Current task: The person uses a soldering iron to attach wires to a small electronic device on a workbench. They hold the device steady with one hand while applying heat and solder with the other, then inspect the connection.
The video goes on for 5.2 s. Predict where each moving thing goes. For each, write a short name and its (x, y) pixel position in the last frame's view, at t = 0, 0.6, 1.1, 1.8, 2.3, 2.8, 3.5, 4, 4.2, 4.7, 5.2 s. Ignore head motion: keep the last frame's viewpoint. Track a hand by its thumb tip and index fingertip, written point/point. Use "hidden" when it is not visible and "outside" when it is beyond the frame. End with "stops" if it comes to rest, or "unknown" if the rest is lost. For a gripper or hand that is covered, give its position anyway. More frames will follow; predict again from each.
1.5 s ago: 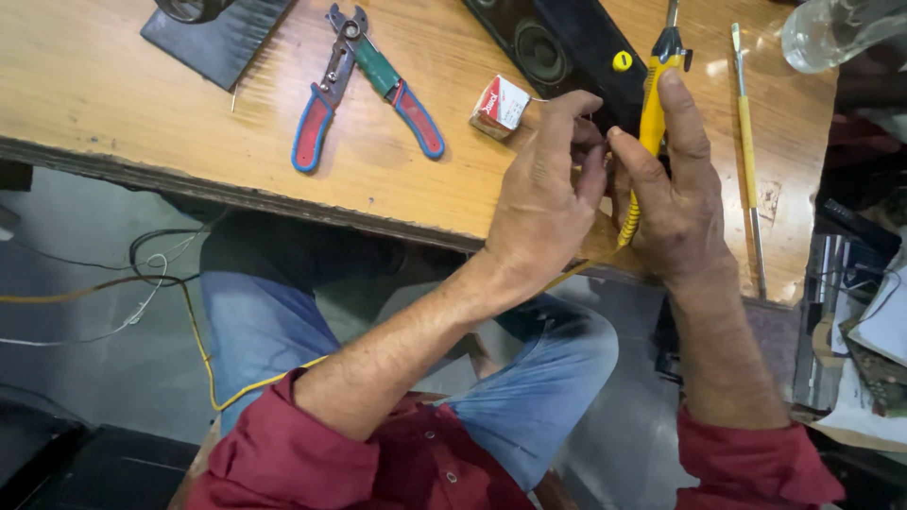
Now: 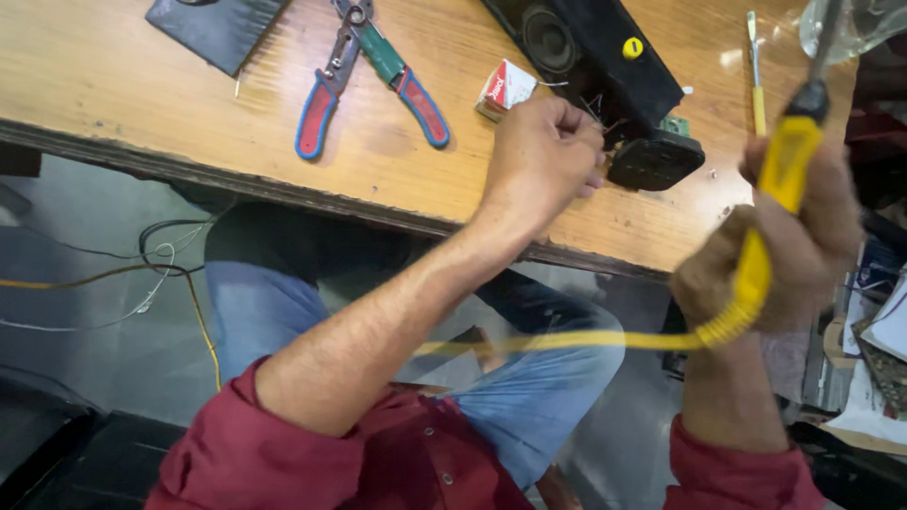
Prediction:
yellow soldering iron: (794, 149) (862, 275) (769, 277) (725, 258) (711, 247) (711, 248) (711, 250) (706, 246) (705, 248) (704, 256) (725, 294)
thin speaker wires: (602, 125) (589, 121) (582, 124) (577, 125) (576, 122) (578, 123) (579, 123) (578, 123) (577, 124) (574, 124) (566, 123)
left hand: (599, 124)/(601, 136) (583, 121)/(581, 131) (577, 128)/(574, 135) (574, 131)/(572, 144) (577, 132)/(574, 144) (579, 133)/(577, 143) (577, 132)/(575, 144) (578, 131)/(576, 143) (576, 129)/(575, 144) (573, 130)/(572, 145) (565, 127)/(561, 144)
right hand: (738, 216)/(765, 196) (879, 339)/(858, 310) (820, 310)/(811, 285) (753, 292)/(770, 276) (735, 279)/(758, 267) (734, 280)/(742, 260) (729, 283)/(741, 265) (726, 279)/(730, 254) (727, 277)/(730, 256) (731, 285)/(740, 268) (754, 345)/(784, 335)

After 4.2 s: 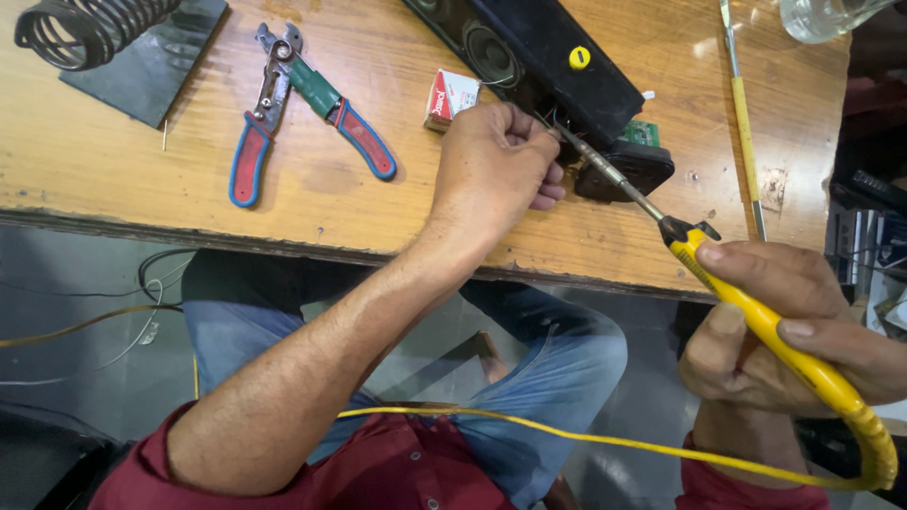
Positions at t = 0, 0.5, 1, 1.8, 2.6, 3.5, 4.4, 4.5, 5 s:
yellow soldering iron: (694, 252) (693, 261) (719, 300) (796, 326) (723, 304) (673, 250) (683, 271) (696, 284) (739, 301)
thin speaker wires: (551, 127) (549, 127) (541, 127) (535, 127) (539, 125) (545, 125) (543, 126) (542, 126) (529, 132)
left hand: (551, 133)/(552, 149) (548, 134)/(549, 149) (540, 131)/(538, 149) (535, 127)/(534, 140) (535, 132)/(535, 144) (547, 131)/(545, 147) (542, 132)/(544, 150) (542, 132)/(541, 147) (530, 135)/(527, 147)
right hand: (721, 282)/(722, 259) (725, 291)/(732, 273) (753, 355)/(786, 343) (844, 401)/(846, 334) (761, 359)/(801, 354) (708, 317)/(697, 266) (706, 319)/(732, 302) (723, 339)/(756, 325) (778, 355)/(795, 340)

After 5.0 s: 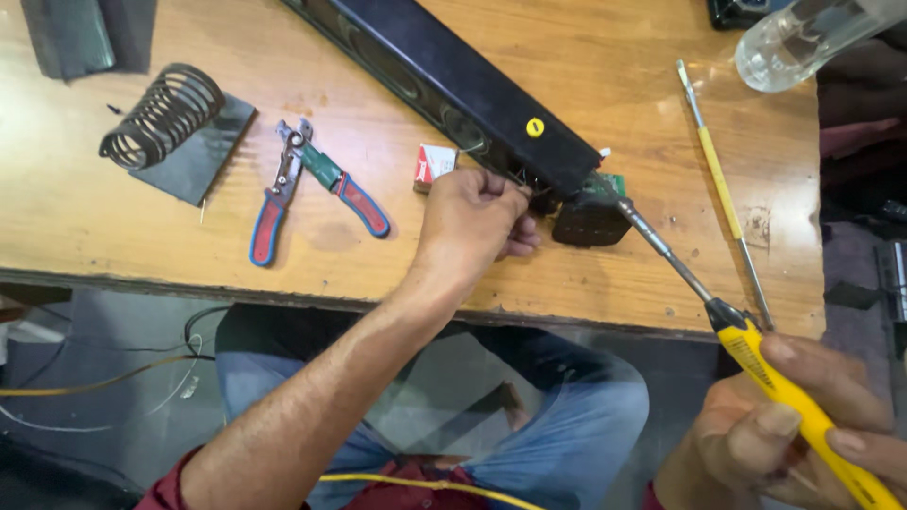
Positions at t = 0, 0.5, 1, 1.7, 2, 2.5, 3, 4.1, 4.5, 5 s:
yellow soldering iron: (738, 337) (758, 330) (732, 288) (716, 276) (722, 256) (724, 236) (732, 225) (734, 221) (770, 234) (761, 355)
thin speaker wires: (524, 186) (520, 193) (513, 198) (506, 196) (512, 188) (522, 181) (534, 171) (537, 175) (544, 173) (552, 174)
left hand: (525, 188)/(524, 199) (520, 194)/(519, 205) (513, 203)/(509, 209) (501, 202)/(501, 209) (510, 190)/(511, 200) (515, 179)/(520, 184) (529, 170)/(532, 178) (527, 176)/(531, 180) (532, 184)/(539, 181) (531, 164)/(527, 148)
right hand: (782, 393)/(802, 377) (806, 390)/(825, 382) (764, 337)/(812, 351) (745, 325)/(793, 320) (748, 298)/(760, 268) (746, 277)/(795, 279) (754, 257)/(789, 250) (754, 252)/(790, 254) (794, 272)/(837, 275) (802, 402)/(862, 413)

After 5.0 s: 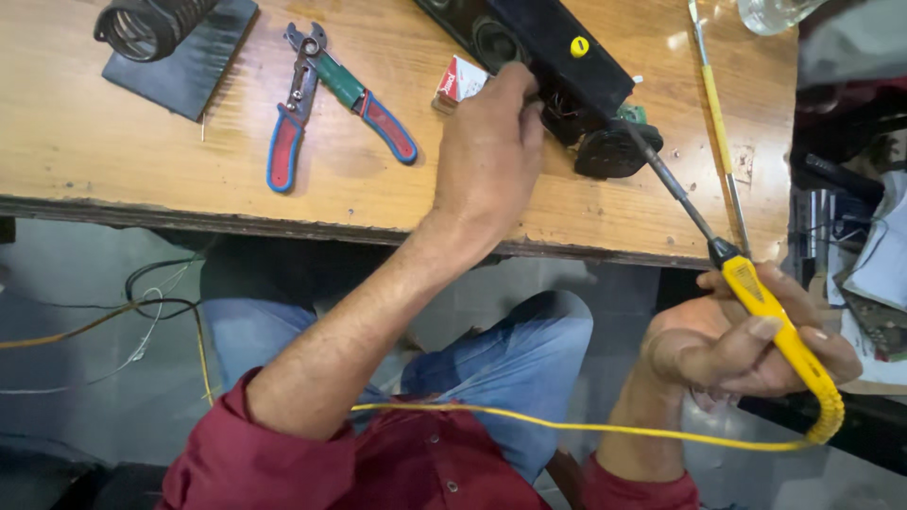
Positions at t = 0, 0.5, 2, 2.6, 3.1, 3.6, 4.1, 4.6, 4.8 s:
yellow soldering iron: (740, 278) (726, 279) (668, 244) stops
left hand: (538, 99)/(536, 81) (547, 116)/(535, 108) (534, 108)/(534, 98) stops
right hand: (773, 313)/(818, 320) (757, 317)/(805, 315) (699, 272)/(737, 278) stops

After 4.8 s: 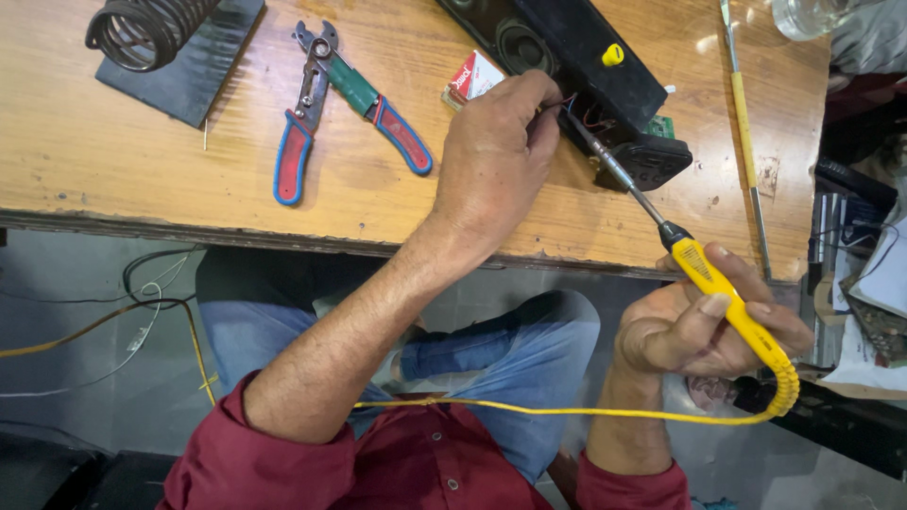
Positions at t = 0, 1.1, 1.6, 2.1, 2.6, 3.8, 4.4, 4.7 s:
yellow soldering iron: (687, 256) (689, 257) (689, 256) (697, 264) (706, 270) (649, 290) stops
thin speaker wires: (570, 103) (569, 103) (569, 103) (570, 104) (572, 107) (589, 114) stops
left hand: (554, 113)/(553, 102) (555, 113)/(552, 103) (555, 115)/(553, 104) (555, 116)/(553, 106) (550, 118)/(554, 99) (554, 123)/(578, 109) stops
right hand: (724, 290)/(761, 299) (726, 289)/(760, 298) (724, 289)/(761, 299) (731, 298)/(771, 311) (739, 304)/(780, 311) (658, 329)/(695, 352) (659, 325)/(694, 345) (661, 322)/(696, 343)

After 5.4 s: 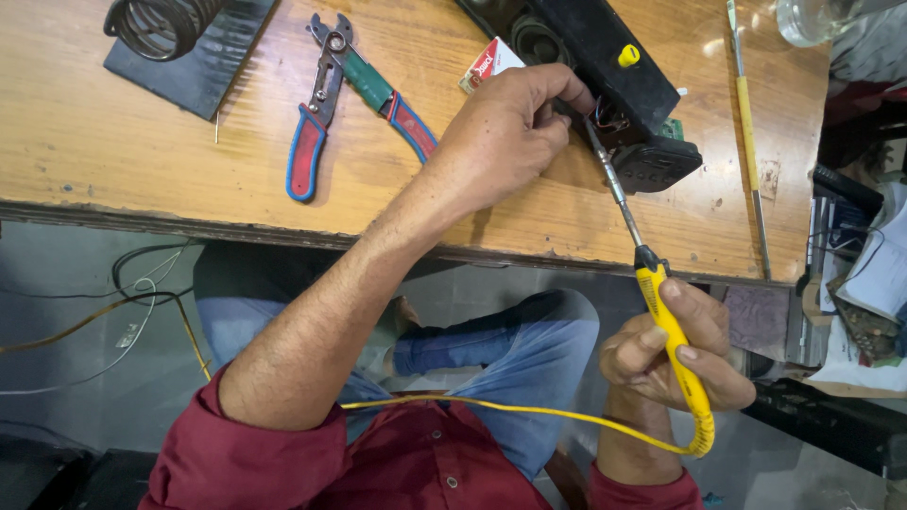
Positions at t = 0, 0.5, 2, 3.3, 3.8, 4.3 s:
yellow soldering iron: (653, 285) (653, 290) (662, 292) (721, 309) (741, 301) (754, 283)
thin speaker wires: (598, 112) (598, 113) (595, 113) (581, 106) (580, 105) (583, 114)
left hand: (559, 122)/(583, 109) (562, 119)/(586, 108) (558, 117)/(580, 108) (580, 109)/(572, 107) (580, 107)/(578, 115) (578, 118)/(581, 130)
right hand: (664, 321)/(699, 342) (665, 329)/(699, 350) (673, 330)/(706, 353) (740, 347)/(767, 358) (759, 343)/(788, 351) (786, 325)/(826, 340)

